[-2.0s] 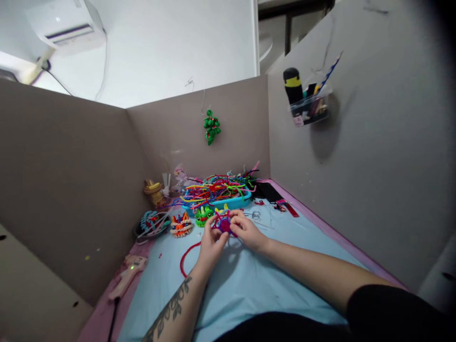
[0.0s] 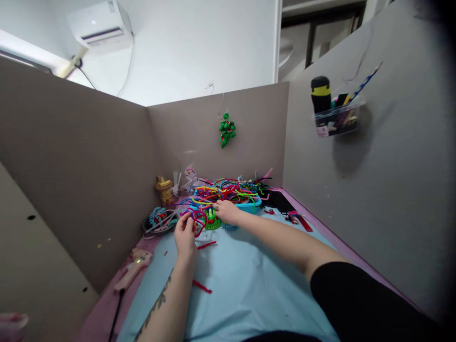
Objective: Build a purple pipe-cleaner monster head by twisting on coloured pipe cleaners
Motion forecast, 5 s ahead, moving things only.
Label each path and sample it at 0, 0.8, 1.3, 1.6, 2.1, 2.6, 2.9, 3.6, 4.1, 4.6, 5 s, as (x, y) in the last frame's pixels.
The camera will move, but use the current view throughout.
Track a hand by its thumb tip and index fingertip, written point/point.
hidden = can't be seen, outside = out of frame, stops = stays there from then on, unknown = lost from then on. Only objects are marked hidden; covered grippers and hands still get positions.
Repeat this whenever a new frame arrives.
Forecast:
purple pipe-cleaner head frame: (192, 219) (189, 218) (208, 218) (224, 226) (224, 226) (222, 227) (225, 228) stops
long red pipe cleaner: hidden (209, 224) (260, 212) (250, 217) hidden hidden hidden hidden hidden hidden hidden
left hand: (193, 217)/(190, 214) (196, 218)/(192, 214) (214, 224)/(211, 220) (223, 229)/(220, 222) (226, 232)/(219, 216) (225, 231)/(218, 218) (227, 232)/(220, 218) (228, 234)/(221, 219) stops
right hand: (218, 214)/(218, 215) (205, 227)/(203, 232) (228, 243)/(222, 244) (235, 227)/(232, 228) (234, 234)/(230, 233) (238, 229)/(232, 231) (236, 232)/(232, 233) (234, 234)/(232, 234) (235, 230)/(232, 234) (234, 231)/(233, 233) (231, 235)/(232, 235)

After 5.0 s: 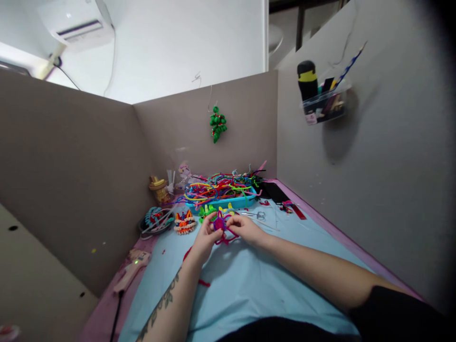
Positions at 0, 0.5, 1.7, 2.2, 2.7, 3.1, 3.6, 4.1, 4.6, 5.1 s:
purple pipe-cleaner head frame: (221, 226) (219, 223) (220, 225) (214, 219) (214, 219) (217, 221) stops
left hand: (225, 230)/(218, 215) (224, 229)/(216, 213) (222, 228)/(217, 212) (219, 226)/(205, 210) (221, 228)/(206, 213) (222, 228)/(210, 210) (224, 228)/(212, 210) stops
right hand: (227, 229)/(228, 229) (223, 231)/(224, 228) (226, 224)/(229, 230) (228, 226)/(228, 228) (228, 222)/(227, 220) (230, 218)/(230, 221) (229, 227)/(227, 230) stops

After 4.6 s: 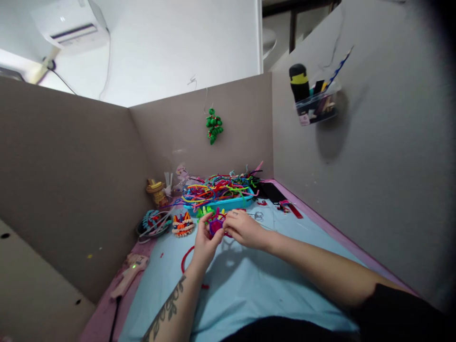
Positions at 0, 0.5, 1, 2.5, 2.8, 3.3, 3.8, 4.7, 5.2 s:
purple pipe-cleaner head frame: (216, 226) (218, 224) (221, 226) (223, 227) stops
long red pipe cleaner: (241, 211) (235, 213) (229, 215) (229, 238) (228, 240) (230, 243) (231, 245) (231, 242) (234, 246)
left hand: (222, 229)/(212, 215) (220, 228)/(211, 214) (223, 233)/(216, 216) (222, 228)/(221, 220) (222, 229)/(220, 221) (224, 231)/(223, 224) stops
right hand: (226, 229)/(225, 232) (225, 230)/(227, 232) (231, 234)/(232, 236) (226, 226)/(227, 228) (228, 220)/(226, 222) (229, 221)/(228, 224) (228, 219)/(229, 222) (228, 224)/(226, 230) (231, 225)/(228, 231)

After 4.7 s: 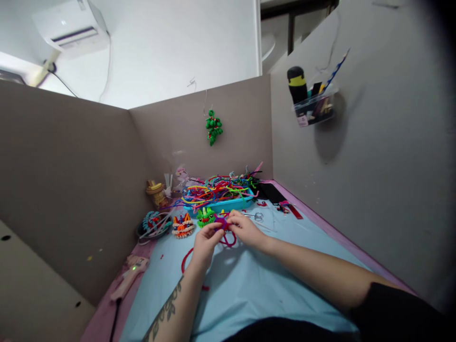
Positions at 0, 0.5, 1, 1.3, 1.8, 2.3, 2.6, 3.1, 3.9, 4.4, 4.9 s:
long red pipe cleaner: (232, 243) (234, 247) (235, 246) (243, 216) (230, 261) (220, 261) (217, 211) (204, 236) (209, 234) (238, 245) (233, 244)
left hand: (223, 232)/(221, 225) (224, 232)/(223, 226) (225, 232)/(222, 227) (218, 227)/(216, 223) (217, 227)/(215, 221) (224, 231)/(221, 226) (227, 234)/(225, 228) (220, 227)/(212, 217) (213, 225)/(206, 215) (224, 230)/(222, 222) (222, 228)/(221, 229)
right hand: (228, 225)/(226, 231) (231, 226)/(229, 232) (225, 230)/(227, 225) (243, 195)/(241, 204) (233, 215)/(225, 216) (228, 225)/(227, 226) (227, 225)/(233, 228) (226, 230)/(228, 229) (226, 224)/(228, 221) (228, 222)/(232, 228) (226, 221)/(229, 228)

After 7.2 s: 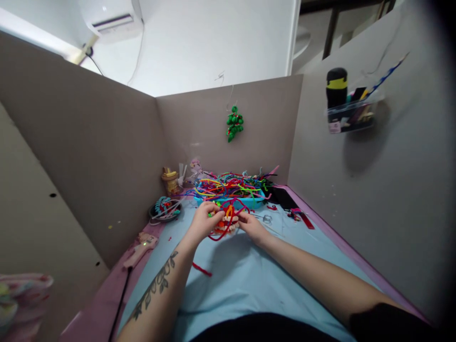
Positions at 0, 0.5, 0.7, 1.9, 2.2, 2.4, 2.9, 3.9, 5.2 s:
purple pipe-cleaner head frame: (236, 215) (237, 213) (238, 213) (229, 234) (229, 233) (230, 230) (230, 233) (231, 246) (231, 246)
red and orange pipe-cleaner monster head: (225, 221) (227, 219) (227, 218) (230, 214) (232, 213) (232, 211) (230, 213) (231, 225) (230, 226)
long red pipe cleaner: (224, 232) (230, 235) (225, 230) (231, 194) (229, 189) (222, 193) (231, 188) (227, 199) (228, 200)
left hand: (223, 213)/(222, 215) (225, 208)/(224, 211) (225, 207)/(223, 211) (225, 204)/(227, 205) (223, 203)/(221, 191) (211, 202)/(210, 199) (223, 216)/(219, 205) (215, 213)/(227, 218) (216, 214)/(229, 217)
right hand: (233, 222)/(229, 216) (235, 222)/(232, 217) (234, 224)/(231, 216) (241, 219)/(235, 211) (242, 208)/(235, 208) (244, 208)/(238, 207) (241, 211)/(237, 211) (240, 211)/(235, 211) (240, 214)/(235, 207)

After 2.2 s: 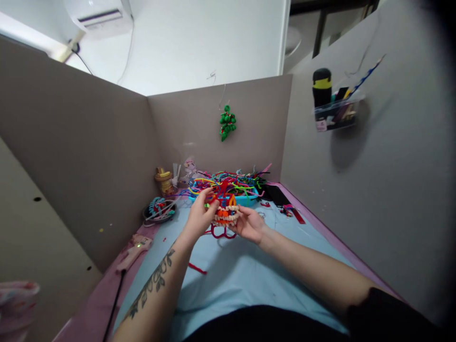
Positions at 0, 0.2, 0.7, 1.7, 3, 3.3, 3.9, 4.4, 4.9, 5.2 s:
purple pipe-cleaner head frame: (223, 231) (224, 229) (224, 231) (225, 243) (225, 244) (225, 242) (224, 245) (225, 232) (222, 221) (218, 230)
red and orange pipe-cleaner monster head: (225, 211) (225, 210) (223, 211) (224, 223) (223, 224) (221, 224) (222, 229) (229, 263) (224, 260) (236, 206)
long red pipe cleaner: (222, 188) (216, 192) (224, 186) (220, 198) (221, 199) (219, 198) (222, 199) (220, 203) (199, 191) (227, 249)
left hand: (216, 201)/(214, 190) (204, 201)/(204, 198) (217, 215)/(212, 204) (209, 212)/(221, 216) (210, 213)/(223, 215) (211, 213)/(222, 214) (208, 212)/(220, 214) (216, 218)/(220, 216) (211, 217)/(210, 211) (214, 217)/(217, 214)
right hand: (236, 206)/(228, 206) (237, 206)/(231, 205) (234, 209)/(230, 209) (233, 209)/(228, 209) (233, 212)/(228, 205) (241, 202)/(234, 198) (230, 215)/(226, 215) (236, 225)/(223, 221) (230, 268)/(227, 262) (246, 200)/(237, 195)

